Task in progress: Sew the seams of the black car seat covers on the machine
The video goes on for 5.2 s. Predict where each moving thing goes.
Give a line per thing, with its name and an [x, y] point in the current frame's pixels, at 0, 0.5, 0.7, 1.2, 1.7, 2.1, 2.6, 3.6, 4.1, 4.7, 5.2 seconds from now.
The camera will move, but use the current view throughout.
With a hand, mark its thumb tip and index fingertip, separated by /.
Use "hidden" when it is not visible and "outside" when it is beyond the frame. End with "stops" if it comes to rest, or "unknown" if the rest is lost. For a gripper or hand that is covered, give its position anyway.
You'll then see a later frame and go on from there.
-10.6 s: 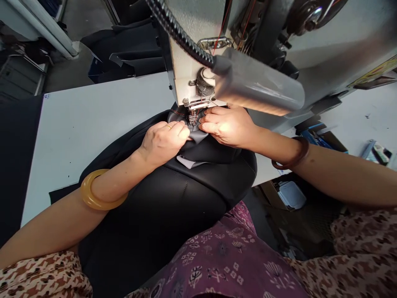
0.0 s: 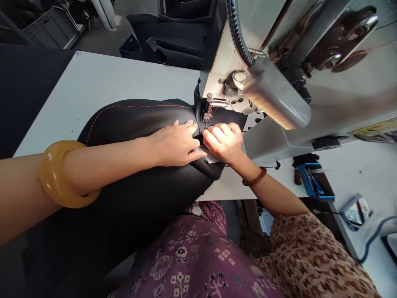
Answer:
black car seat cover: [130, 189] [130, 179] [131, 177] [133, 176] [133, 176] [134, 176] [135, 175] [133, 176] [137, 170] [133, 149] [129, 127]
left hand: [204, 153]/[190, 149] [202, 158]/[191, 147] [202, 153]/[192, 140] [202, 149]/[199, 132] [201, 148]/[200, 129] [200, 148]/[197, 131] [200, 147]/[199, 130] [200, 148]/[197, 130] [199, 144]/[197, 127] [139, 192]/[174, 185] [167, 173]/[189, 168]
right hand: [205, 133]/[202, 134] [212, 140]/[207, 136] [213, 136]/[208, 131] [215, 130]/[209, 128] [216, 128]/[209, 126] [217, 129]/[210, 124] [215, 129]/[209, 123] [215, 129]/[208, 124] [225, 135]/[218, 126] [244, 152]/[234, 142] [220, 131]/[219, 130]

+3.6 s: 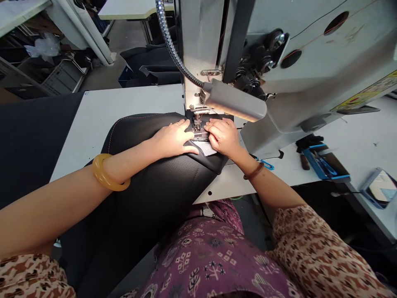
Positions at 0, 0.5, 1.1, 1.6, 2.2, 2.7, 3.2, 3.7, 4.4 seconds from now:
black car seat cover: [144, 186] [146, 181] [140, 163] [134, 146] [182, 130] [190, 145] [194, 144] [192, 139] [192, 137]
left hand: [197, 152]/[192, 136] [196, 149]/[192, 134] [151, 200]/[180, 189] [173, 179]/[192, 172] [162, 70]/[170, 69] [179, 141]/[177, 145] [189, 127]/[184, 133] [187, 149]/[196, 140] [183, 140]/[195, 134]
right hand: [209, 132]/[202, 129] [218, 135]/[210, 130] [239, 147]/[228, 141] [213, 133]/[212, 132] [192, 148]/[206, 149] [188, 153]/[195, 152] [207, 148]/[203, 145] [198, 141]/[200, 139] [207, 128]/[209, 130]

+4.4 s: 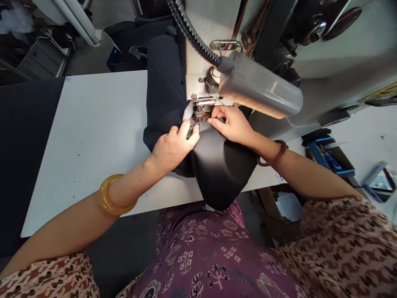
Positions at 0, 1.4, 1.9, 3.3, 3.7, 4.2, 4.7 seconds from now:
black car seat cover: [192, 132] [194, 130] [195, 130] [195, 133] [199, 136] [201, 137] [196, 132]
blue thread snips: [284, 154] [284, 154] [284, 154] [284, 154] [284, 154] [273, 152] [271, 150]
left hand: [183, 136]/[196, 129] [184, 136]/[195, 128] [184, 135]/[195, 127] [185, 136]/[195, 127] [199, 136]/[204, 134] [225, 131]/[216, 125] [213, 137]/[217, 130]
right hand: [209, 121]/[212, 123] [205, 113]/[207, 114] [205, 113]/[207, 115] [207, 114]/[207, 115] [210, 145]/[204, 131] [271, 157]/[267, 149] [271, 155]/[271, 154]

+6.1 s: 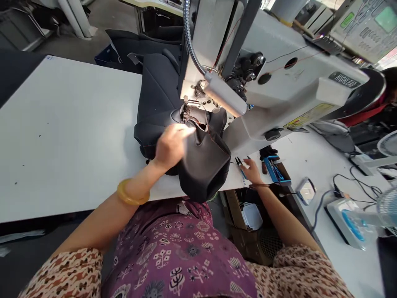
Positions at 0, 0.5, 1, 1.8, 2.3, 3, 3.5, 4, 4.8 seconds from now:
black car seat cover: [180, 132] [180, 134] [173, 135] [168, 142] [173, 145] [194, 147] [195, 139] [182, 141] [176, 145]
right hand: [240, 162]/[241, 162] [197, 142]/[202, 133] [198, 124]/[203, 130] [210, 139]/[198, 138] unknown

